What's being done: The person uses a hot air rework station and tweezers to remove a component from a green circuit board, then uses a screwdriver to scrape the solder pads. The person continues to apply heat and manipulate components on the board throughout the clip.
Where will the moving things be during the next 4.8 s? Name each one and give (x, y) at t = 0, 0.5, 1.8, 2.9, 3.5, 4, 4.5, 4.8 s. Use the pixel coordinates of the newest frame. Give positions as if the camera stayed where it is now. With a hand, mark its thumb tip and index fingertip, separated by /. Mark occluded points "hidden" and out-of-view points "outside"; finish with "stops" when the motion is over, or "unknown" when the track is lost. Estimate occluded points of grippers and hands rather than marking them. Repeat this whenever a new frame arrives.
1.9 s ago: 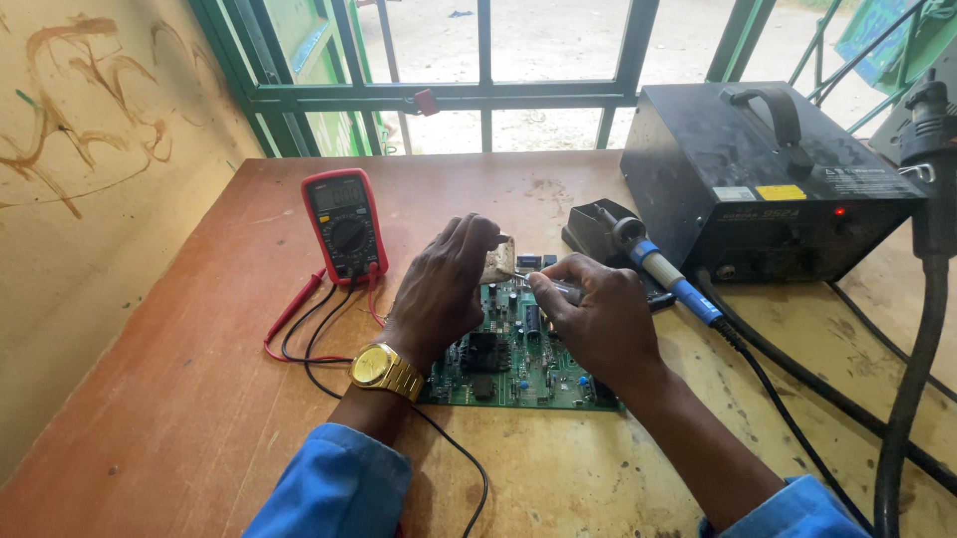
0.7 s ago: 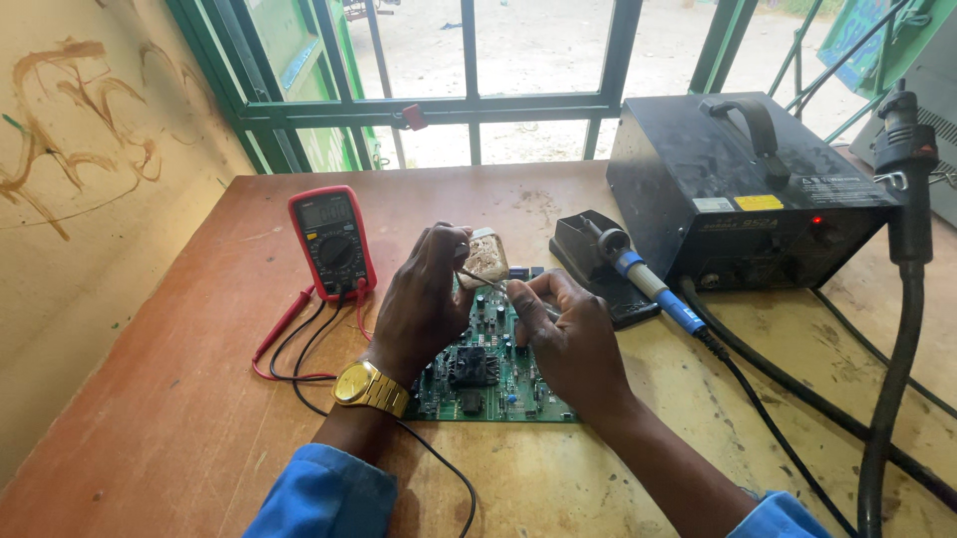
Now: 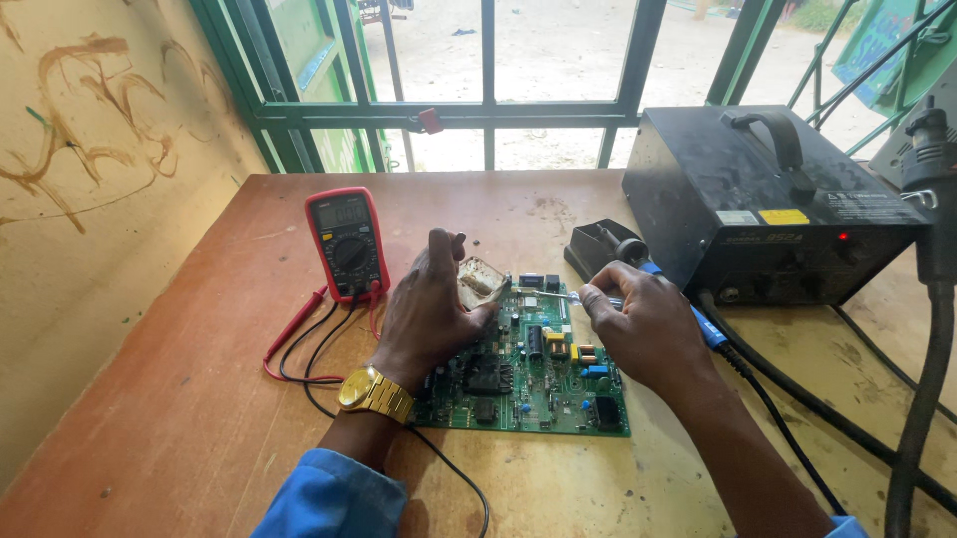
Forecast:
clear-handled screwdriver: (571, 296) (564, 310) (571, 319) (571, 306) (562, 317) (575, 327) (583, 309) (568, 323)
left hand: (493, 307)/(462, 255) (502, 285)/(453, 239) (468, 259)/(447, 241) (469, 273)/(452, 248) (460, 247)/(460, 245) (481, 262)/(493, 259) (479, 256)/(493, 239) (487, 254)/(502, 237)
right hand: (591, 291)/(581, 300) (574, 326)/(572, 320) (575, 337)/(579, 327) (600, 295)/(596, 315) (572, 333)/(573, 327) (582, 340)/(589, 335) (606, 296)/(605, 324) (581, 332)/(586, 336)

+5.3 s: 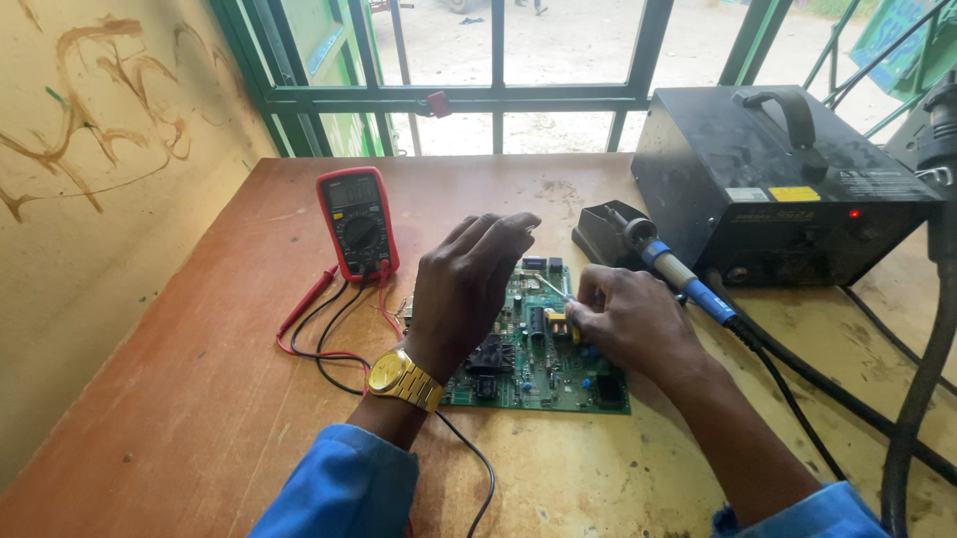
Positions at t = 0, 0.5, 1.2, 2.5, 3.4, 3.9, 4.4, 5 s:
clear-handled screwdriver: (567, 299) (557, 289) (560, 289) (555, 303) (522, 337) (551, 361) stops
left hand: (520, 241)/(537, 224) (516, 236)/(526, 228) (519, 246)/(525, 240) (510, 251)/(508, 255) (507, 246)/(507, 252) (511, 250)/(508, 251) (514, 250)/(516, 241) (515, 249)/(514, 240)
right hand: (569, 312)/(582, 312) (567, 286)/(566, 304) (570, 284)/(574, 303) (564, 297)/(557, 309) (518, 355)/(550, 349) (543, 287)/(568, 305) (678, 202)/(680, 229) (695, 216)/(706, 226)

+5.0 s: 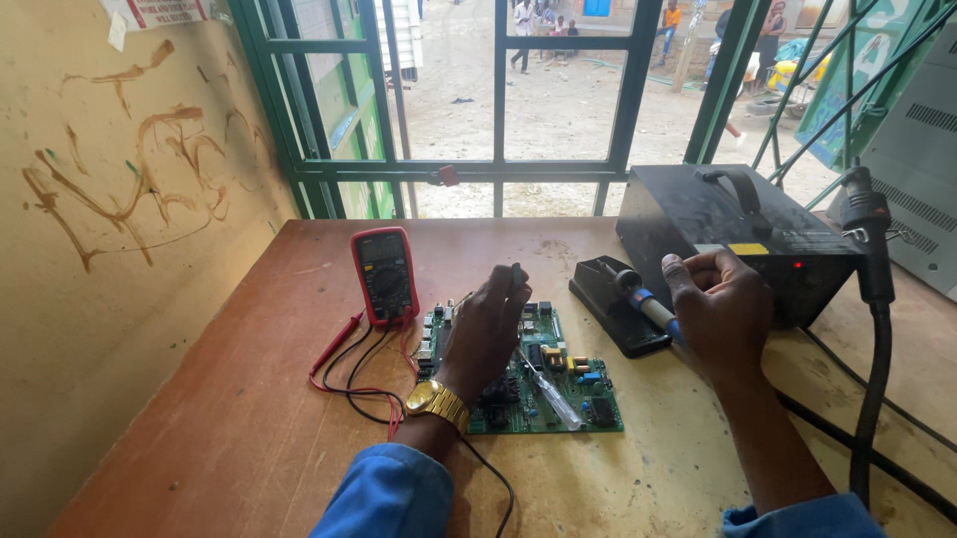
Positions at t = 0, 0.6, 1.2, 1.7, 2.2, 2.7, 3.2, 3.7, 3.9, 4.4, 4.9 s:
metal tweezers: (516, 278) (509, 278) (521, 274) (534, 268) (545, 276) (551, 282) (555, 285) (555, 283) (548, 278) (537, 270) (537, 273)
black hot air gun: (869, 235) (869, 235) (869, 235) (869, 235) (869, 235) (869, 235) (864, 232) (918, 172) (831, 159) (668, 204) (646, 241)
left hand: (525, 290)/(523, 284) (519, 291)/(518, 283) (536, 284)/(532, 277) (546, 277)/(541, 273) (557, 278)/(555, 275) (561, 281)/(562, 272) (560, 289)/(562, 286) (557, 287)/(562, 283) (553, 285)/(557, 281) (548, 273)/(552, 264) (545, 272)/(549, 263)
right hand: (670, 262)/(680, 270) (668, 270)/(680, 277) (671, 276)/(675, 285) (682, 289)/(689, 298) (707, 305)/(716, 316) (789, 284)/(779, 298) (906, 295)/(862, 281) (949, 241)/(938, 216) (885, 193)/(867, 188) (709, 217)/(695, 201) (640, 244)/(651, 231)

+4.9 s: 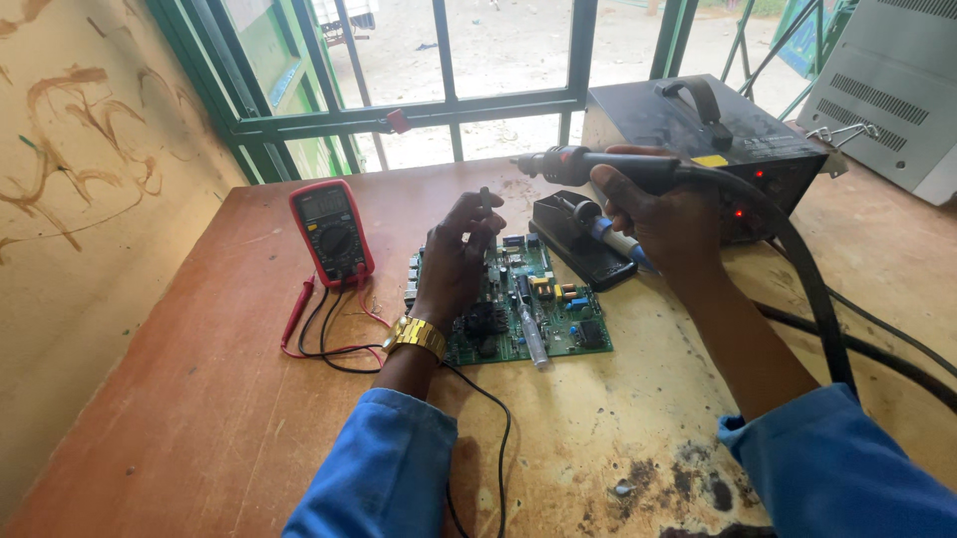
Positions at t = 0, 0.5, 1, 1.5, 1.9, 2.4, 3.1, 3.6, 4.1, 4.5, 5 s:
metal tweezers: (487, 214) (493, 220) (497, 240) (502, 243) (504, 245) (498, 228) (500, 242) stops
black hot air gun: (598, 166) (602, 209) (589, 221) stops
left hand: (496, 212)/(500, 202) (500, 220)/(503, 204) (502, 218)/(502, 217) (507, 218)/(507, 210) (510, 225)/(510, 212) (503, 229)/(496, 197) (494, 229)/(492, 202) (487, 227)/(492, 203) (481, 226)/(493, 209) (485, 228)/(492, 208) (490, 224)/(498, 214)
right hand: (593, 169)/(604, 155) (611, 184)/(613, 197) (587, 205)/(595, 219) (587, 203)/(596, 223) (594, 197)/(602, 223) (586, 201)/(596, 226) stops

